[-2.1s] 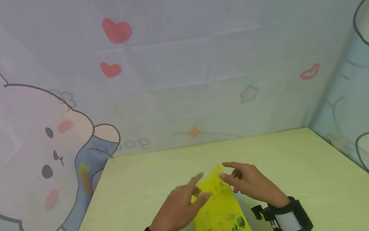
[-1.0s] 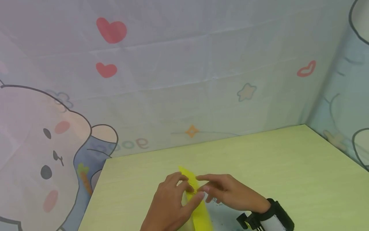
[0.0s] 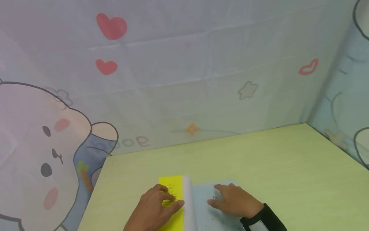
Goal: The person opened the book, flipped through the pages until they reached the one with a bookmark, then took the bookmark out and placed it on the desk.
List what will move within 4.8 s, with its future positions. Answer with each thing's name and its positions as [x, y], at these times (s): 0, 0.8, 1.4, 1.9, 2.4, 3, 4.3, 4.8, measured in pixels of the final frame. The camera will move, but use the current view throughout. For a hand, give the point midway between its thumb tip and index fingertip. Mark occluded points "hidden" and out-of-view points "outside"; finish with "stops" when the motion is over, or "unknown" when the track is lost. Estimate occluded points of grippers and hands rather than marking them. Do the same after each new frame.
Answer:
yellow paperback book: [194, 210] [205, 208] stops
left hand: [185, 196] [188, 201] stops
right hand: [214, 189] [225, 179] [236, 175] [238, 176] [240, 174] [241, 170] [238, 172] [231, 173]

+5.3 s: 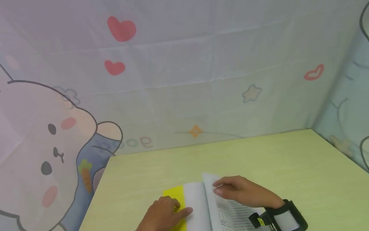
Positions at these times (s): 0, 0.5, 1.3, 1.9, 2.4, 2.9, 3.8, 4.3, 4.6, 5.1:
right hand: [218, 182] [206, 189] [201, 192] [204, 193] [210, 192] [218, 187] [231, 178] [236, 178] stops

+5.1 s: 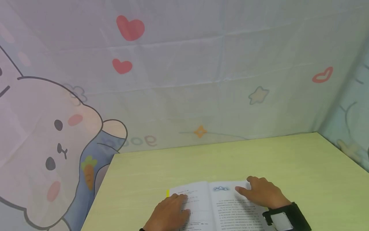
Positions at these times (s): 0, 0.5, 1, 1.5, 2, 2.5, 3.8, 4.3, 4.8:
right hand: [242, 180] [245, 176] [247, 177] [249, 175] [249, 176] [245, 172] [232, 178] [224, 182] [218, 185]

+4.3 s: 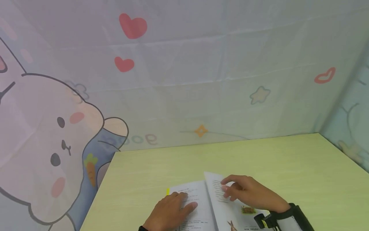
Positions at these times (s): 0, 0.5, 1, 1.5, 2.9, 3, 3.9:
right hand: [224, 181] [217, 185] [211, 188] [208, 190] [221, 187] [222, 186] [227, 184]

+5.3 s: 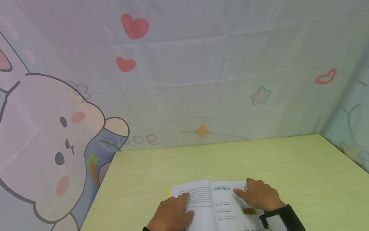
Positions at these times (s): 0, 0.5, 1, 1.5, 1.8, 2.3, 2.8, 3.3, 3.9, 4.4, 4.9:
left hand: [194, 195] [194, 195] [195, 196] [194, 196] [194, 196] [195, 195] [198, 191] [198, 195] [200, 190] [199, 198] [201, 201]
right hand: [242, 183] [247, 175] [249, 174] [247, 172] [243, 170] [237, 168] [228, 174] [216, 184] [208, 192] [209, 189] [213, 186]

